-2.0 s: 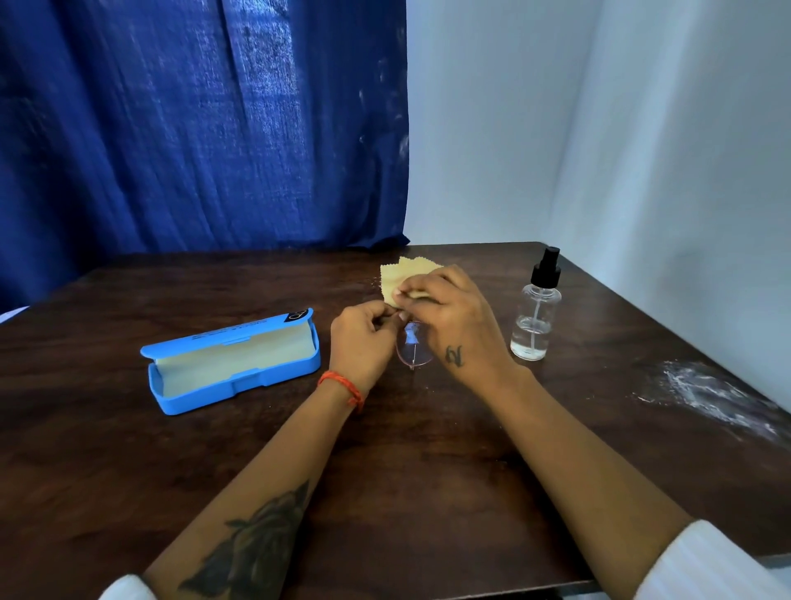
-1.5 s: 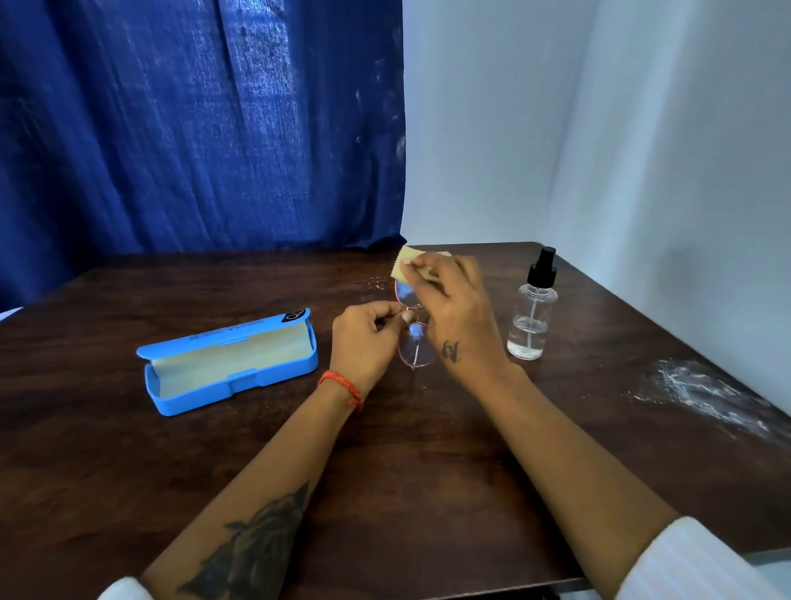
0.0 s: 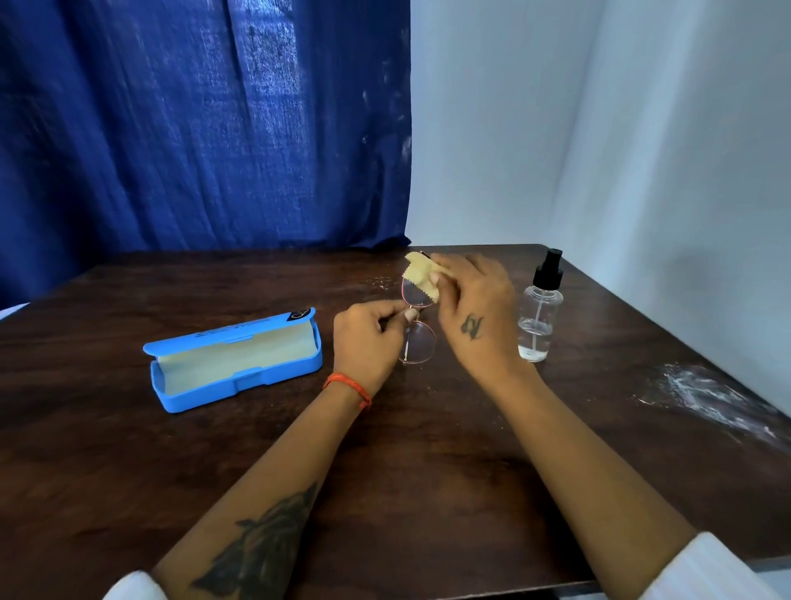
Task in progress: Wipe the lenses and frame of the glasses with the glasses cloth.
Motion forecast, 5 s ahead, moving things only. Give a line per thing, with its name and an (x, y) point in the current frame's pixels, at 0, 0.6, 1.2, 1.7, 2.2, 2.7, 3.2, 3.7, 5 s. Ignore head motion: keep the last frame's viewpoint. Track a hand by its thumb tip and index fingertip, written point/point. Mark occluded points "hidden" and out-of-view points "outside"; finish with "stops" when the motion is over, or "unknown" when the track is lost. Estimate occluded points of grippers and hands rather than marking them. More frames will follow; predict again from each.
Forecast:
thin metal-framed glasses: (417, 313) (418, 313) (400, 299) (387, 288) (379, 280) (386, 284) (387, 287) (393, 322) (384, 289)
yellow glasses cloth: (423, 272) (417, 272) (440, 289) (417, 317) (404, 292) (399, 294) (425, 336) (368, 237) (399, 348)
left hand: (407, 308)/(410, 296) (410, 307)/(414, 300) (394, 295)/(398, 286) (382, 287)/(377, 281) (383, 292)/(383, 283) (387, 293)/(392, 286) (382, 287)/(383, 287) (384, 301)/(393, 293) (371, 291)/(382, 285)
right hand: (442, 273)/(435, 257) (432, 268)/(427, 246) (452, 291)/(441, 275) (415, 313)/(416, 309) (416, 303)/(413, 287) (402, 315)/(399, 315) (430, 344)/(426, 334) (384, 247)/(384, 247) (402, 352)/(401, 339)

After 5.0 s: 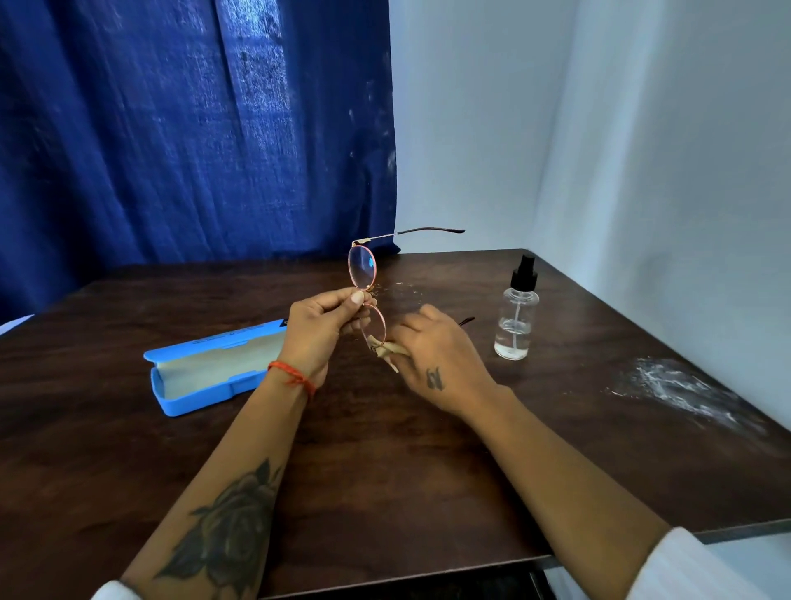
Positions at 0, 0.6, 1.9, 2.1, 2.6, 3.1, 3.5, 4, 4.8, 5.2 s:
thin metal-framed glasses: (371, 294) (349, 297) (359, 297) (354, 298) (356, 300) (360, 306) (387, 301) (401, 325) (408, 341) (414, 336)
yellow glasses cloth: (387, 350) (441, 346) (451, 265) (479, 271) (402, 402) stops
left hand: (359, 296)/(369, 290) (339, 294)/(349, 290) (348, 298)/(356, 291) (346, 297)/(354, 289) (352, 294)/(358, 294) (357, 301)/(363, 299) (352, 280)/(356, 279) (348, 279)/(374, 283) (388, 335)/(388, 326) (389, 351)/(391, 346)
right hand: (389, 353)/(389, 341) (450, 342)/(449, 330) (471, 266)/(466, 260) (493, 272)/(493, 266) (407, 403)/(390, 399) (412, 316)/(425, 298) (434, 302)/(444, 285) (451, 303)/(450, 273) (429, 345)/(423, 331) (451, 351)/(445, 346)

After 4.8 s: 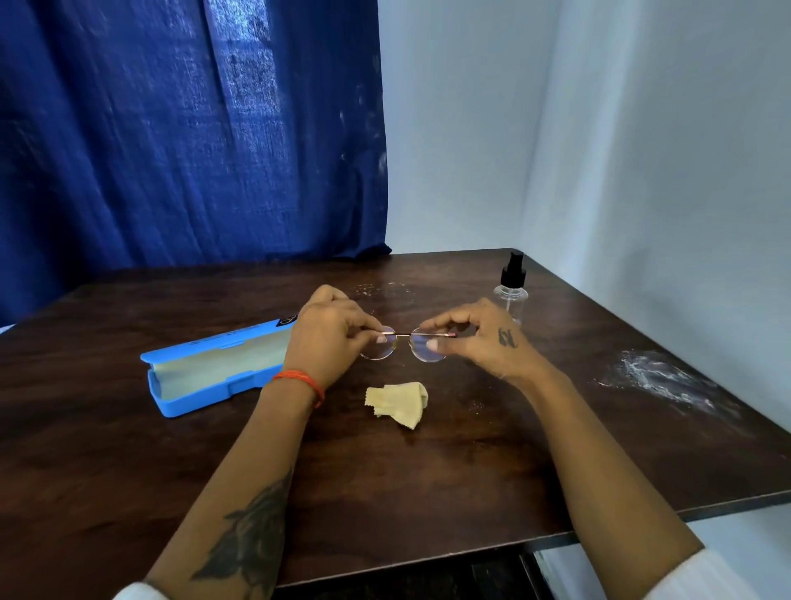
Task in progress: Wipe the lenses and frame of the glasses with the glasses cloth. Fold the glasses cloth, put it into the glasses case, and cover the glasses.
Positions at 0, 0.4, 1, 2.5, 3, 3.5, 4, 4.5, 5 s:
thin metal-framed glasses: (403, 338) (408, 332) (418, 360) (410, 359) stops
yellow glasses cloth: (399, 402) (399, 402) (399, 402) (381, 421) (359, 418) (372, 428) (359, 445) (367, 433) (347, 413)
left hand: (383, 332)/(383, 323) (384, 349)/(386, 343) (402, 362)/(400, 357) (371, 400)/(384, 401) (342, 387)/(357, 388) (307, 392)/(320, 399) (292, 477)/(304, 464) (303, 433)/(304, 417) (286, 426)/(276, 419)
right hand: (423, 341)/(417, 328) (444, 347)/(439, 342) (464, 396)/(461, 394) (393, 397)/(381, 384) (407, 382)/(405, 389) (421, 440)/(412, 417) (427, 449)/(418, 436) (421, 426)/(425, 400) (409, 404)/(413, 393)

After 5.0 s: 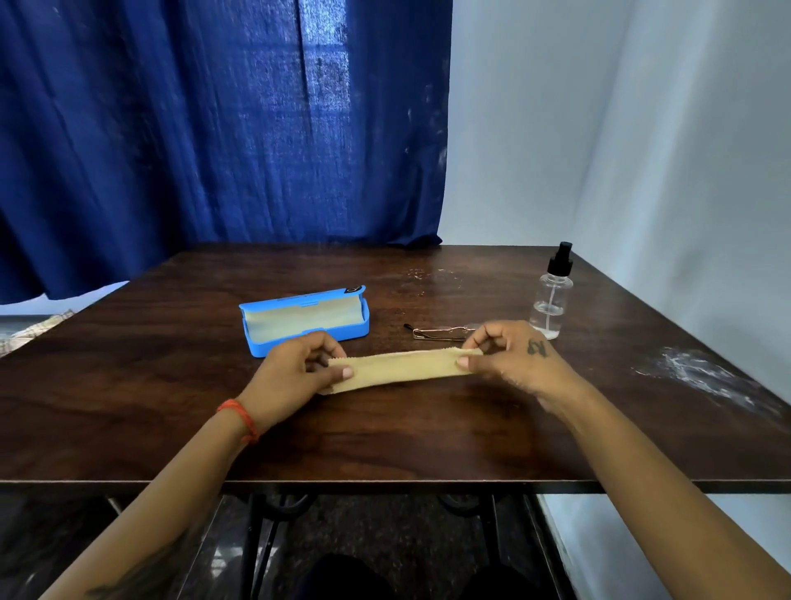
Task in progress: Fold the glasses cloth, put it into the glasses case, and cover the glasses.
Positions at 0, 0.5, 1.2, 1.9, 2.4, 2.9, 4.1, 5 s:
thin metal-framed glasses: (450, 333) (450, 333) (450, 333) (450, 333) (450, 333) (450, 333) (455, 326) (310, 322)
yellow glasses cloth: (402, 367) (314, 316) (312, 317) (323, 314) (308, 326) (305, 333) (332, 320) hidden
blue plastic glasses case: (307, 322) (307, 322) (307, 322) (308, 315) (306, 318) (306, 317) (322, 317) (317, 315)
left hand: (352, 371)/(345, 363) (262, 323)/(252, 313) (269, 314)/(245, 294) (275, 310)/(253, 299) (271, 300)/(262, 298) (267, 284)/(259, 297) (282, 297)/(276, 288) (284, 296)/(283, 292)
right hand: (456, 365)/(460, 355) (368, 304)/(371, 298) (361, 310)/(363, 302) (251, 352)/(261, 330) (309, 336)/(327, 307) (303, 346)/(322, 326) (475, 338)/(475, 334) (338, 320)/(331, 316)

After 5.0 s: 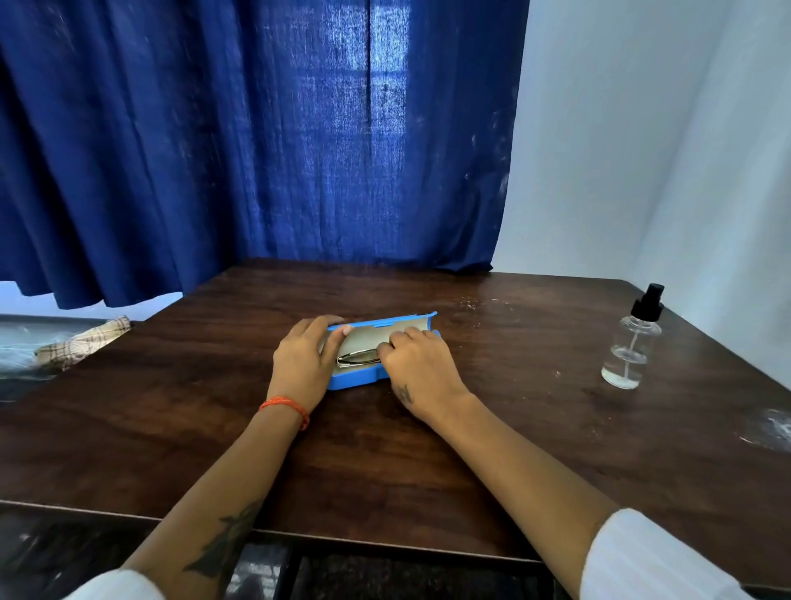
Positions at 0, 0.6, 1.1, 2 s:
blue plastic glasses case: (378, 350) (371, 357) (377, 358) (475, 360)
left hand: (343, 327)/(340, 321) (354, 356)/(355, 336) (355, 371)/(362, 328) (464, 368)/(462, 330)
right hand: (397, 355)/(389, 350) (409, 338)/(397, 316) (412, 360)/(397, 330) (509, 367)/(494, 332)

